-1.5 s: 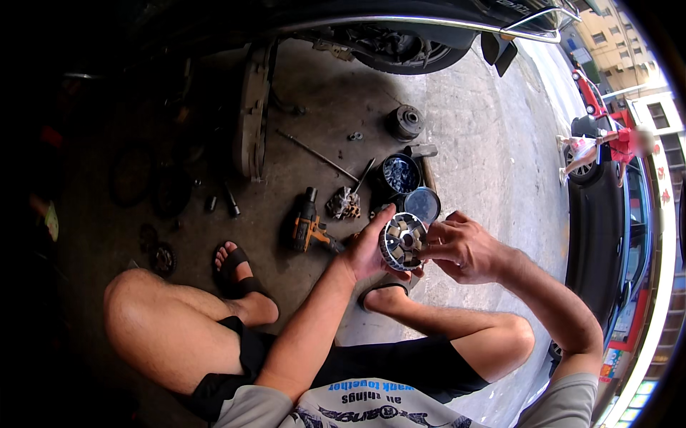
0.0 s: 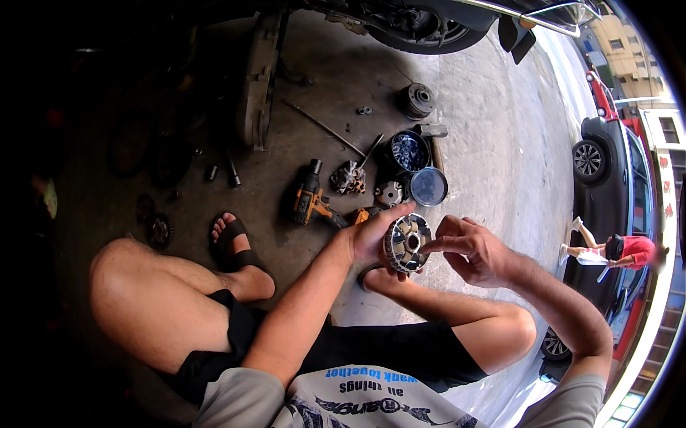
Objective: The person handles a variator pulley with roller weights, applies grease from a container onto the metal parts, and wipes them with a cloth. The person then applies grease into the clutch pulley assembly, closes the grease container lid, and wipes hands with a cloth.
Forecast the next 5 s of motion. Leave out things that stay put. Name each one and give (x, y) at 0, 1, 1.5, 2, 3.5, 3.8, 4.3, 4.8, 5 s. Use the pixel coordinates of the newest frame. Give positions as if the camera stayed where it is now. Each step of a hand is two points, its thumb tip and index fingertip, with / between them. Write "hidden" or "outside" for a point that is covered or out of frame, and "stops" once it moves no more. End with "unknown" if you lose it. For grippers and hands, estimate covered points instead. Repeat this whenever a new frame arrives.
round silver variator pulley: (408, 243) (413, 230) (410, 234) (353, 175) (345, 174) (346, 177) (345, 179) (354, 181) (366, 182)
metal ramp plate: (389, 194) (389, 194) (389, 194) (389, 194) (385, 194) (385, 196) (390, 194) (411, 186) (428, 186)
left hand: (411, 206)/(430, 233) (409, 191)/(431, 215) (408, 198)/(429, 225) (332, 145)/(375, 154) (322, 148)/(361, 151) (322, 151)/(360, 153) (324, 156)/(357, 155) (335, 161)/(366, 156) (346, 164)/(376, 158)
right hand: (449, 258)/(422, 255) (441, 260)/(423, 246) (438, 260)/(422, 254) (461, 188)/(453, 173) (381, 207)/(393, 182) (384, 207)/(392, 182) (389, 207)/(398, 181) (408, 204)/(422, 171) (421, 204)/(433, 163)

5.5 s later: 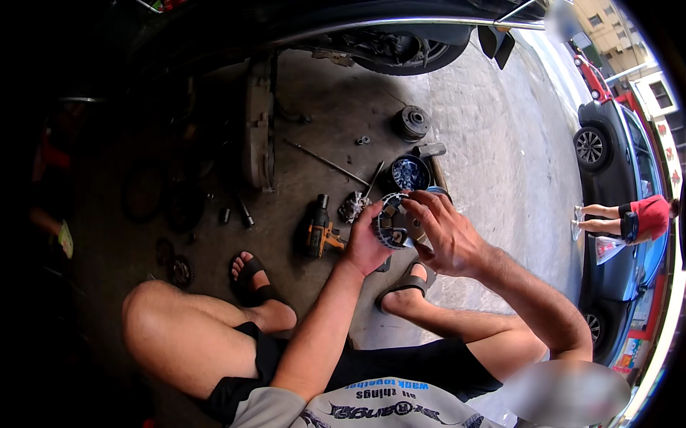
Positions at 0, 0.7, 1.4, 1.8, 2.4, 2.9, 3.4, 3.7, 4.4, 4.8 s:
left hand: (376, 200)/(404, 195) (379, 204)/(404, 202) (389, 206)/(415, 198) (388, 206)/(415, 199) (385, 207)/(412, 200) (384, 206)/(414, 201) (385, 205)/(415, 200) (383, 204)/(413, 201) (401, 230)/(412, 213) (399, 230)/(408, 217)
right hand: (426, 242)/(408, 197) (424, 241)/(405, 201) (432, 248)/(420, 193) (432, 247)/(418, 192) (430, 248)/(412, 190) (426, 248)/(408, 189) (425, 247)/(410, 187) (424, 245)/(408, 189) (413, 223)/(431, 191) (410, 225)/(428, 193)

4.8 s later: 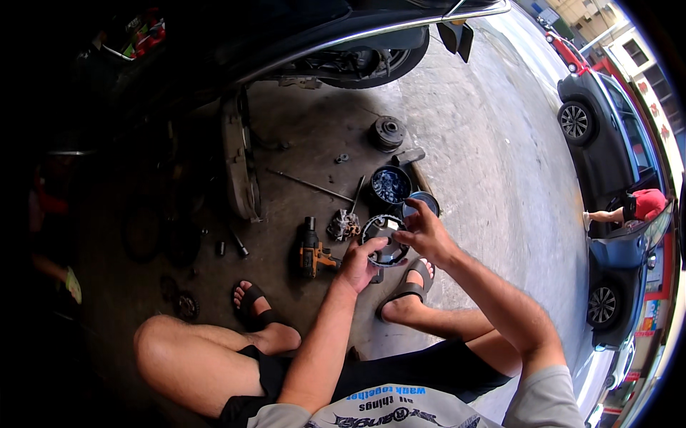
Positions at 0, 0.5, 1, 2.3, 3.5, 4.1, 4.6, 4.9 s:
round silver variator pulley: (385, 240) (384, 240) (389, 238) (349, 219) (367, 212) (374, 208) (382, 209) (384, 218)
left hand: (382, 241)/(390, 227) (379, 232)/(381, 224) (374, 234)/(392, 230) (339, 224)/(342, 220) (357, 221)/(358, 212) (364, 222)/(364, 210) (370, 226)/(370, 211) (374, 225)/(372, 214)
right hand: (393, 235)/(408, 200) (401, 214)/(404, 193) (408, 183)/(382, 197) (409, 203)/(399, 188) (386, 239)/(373, 213) (382, 242)/(380, 217) (403, 225)/(399, 224) (400, 244)/(386, 219)

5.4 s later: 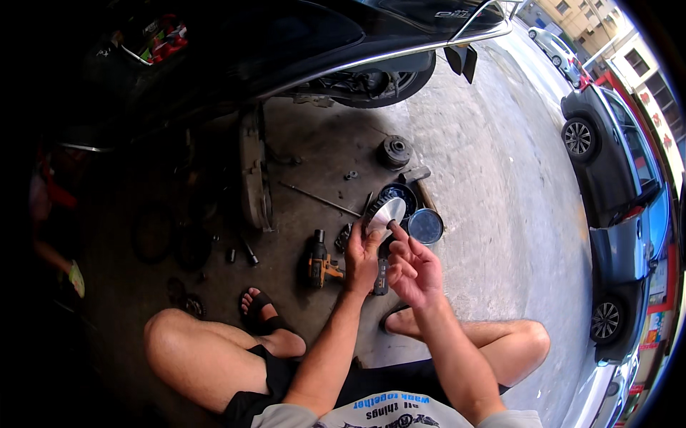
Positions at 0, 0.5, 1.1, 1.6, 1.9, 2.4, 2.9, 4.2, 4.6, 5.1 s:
round silver variator pulley: (387, 216) (394, 223) (398, 214) (396, 228) (396, 229) (333, 214) (328, 214) (330, 218) (333, 219) (336, 214)
left hand: (377, 231)/(376, 218) (381, 232)/(382, 220) (384, 230)/(382, 215) (384, 232)/(385, 221) (385, 232)/(382, 225) (324, 218)/(326, 215) (316, 219)/(318, 216) (316, 229)/(311, 224) (319, 228)/(318, 221) (322, 223)/(320, 217)
right hand: (411, 241)/(392, 225) (404, 251)/(392, 229) (417, 242)/(400, 226) (414, 255)/(401, 232) (419, 253)/(398, 231) (413, 244)/(409, 237) (386, 243)/(404, 236) (343, 265)/(344, 262) (349, 267)/(347, 258) (352, 267)/(354, 262)

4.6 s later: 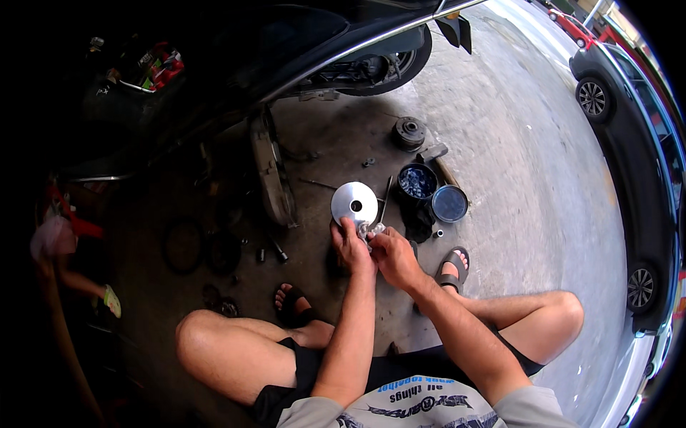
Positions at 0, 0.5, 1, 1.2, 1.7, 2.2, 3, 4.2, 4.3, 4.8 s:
round silver variator pulley: (355, 205) (356, 200) (364, 205) (368, 209) (367, 211) (384, 211) (395, 211) stops
crumpled patterned rag: (371, 232) (368, 230) (374, 233) (375, 236) (378, 248) (389, 250) hidden hidden hidden hidden
cylindrical steel bushing: (438, 233) (438, 233) (438, 233) (438, 233) (434, 219) (428, 204) (404, 213) stops
left hand: (341, 216)/(341, 210) (343, 211)/(342, 206) (351, 214)/(350, 211) (354, 215)/(352, 213) (355, 216)/(350, 215) (373, 215)/(374, 210) (387, 216)/(383, 211) (395, 218)/(389, 209) stops
right hand: (375, 250)/(372, 242) (378, 251)/(380, 245) (376, 249)/(380, 243) (378, 252)/(384, 250) (433, 237)/(439, 227) (435, 204)/(435, 206) (408, 218)/(415, 212) (408, 213)/(411, 228) (407, 215)/(414, 226) (408, 218)/(416, 226)

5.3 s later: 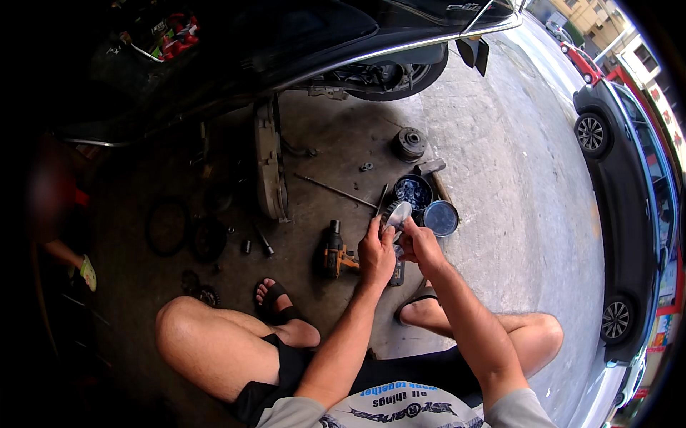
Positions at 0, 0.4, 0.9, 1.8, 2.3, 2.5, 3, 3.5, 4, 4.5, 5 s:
round silver variator pulley: (397, 218) (382, 216) (385, 216) (399, 222) (393, 231) (408, 230) (405, 230) (406, 226) (401, 224) stops
crumpled patterned rag: hidden (385, 245) (394, 256) (424, 209) (434, 204) (415, 210) (408, 215) (418, 214) (422, 225) (411, 207) (424, 223)
cylindrical steel bushing: (404, 221) (385, 216) (386, 215) (402, 223) hidden hidden hidden (414, 230) (405, 224) stops
left hand: (390, 226)/(384, 216) (364, 221)/(366, 218) (369, 221)/(369, 218) (392, 220)/(388, 214) (424, 241)/(405, 219) (423, 240)/(407, 219) (428, 242)/(410, 223) (417, 236)/(399, 218) (407, 226)/(393, 216) (422, 236)/(404, 212) (415, 229)/(387, 209)
right hand: (408, 218)/(402, 240) (377, 251)/(387, 242) (401, 252)/(404, 251) (427, 212)/(430, 203) (400, 229)/(400, 223) (412, 216)/(420, 210) (416, 224)/(419, 216) (419, 220)/(421, 215) (423, 235)/(425, 230) (414, 215)/(416, 205) (421, 226)/(429, 223)

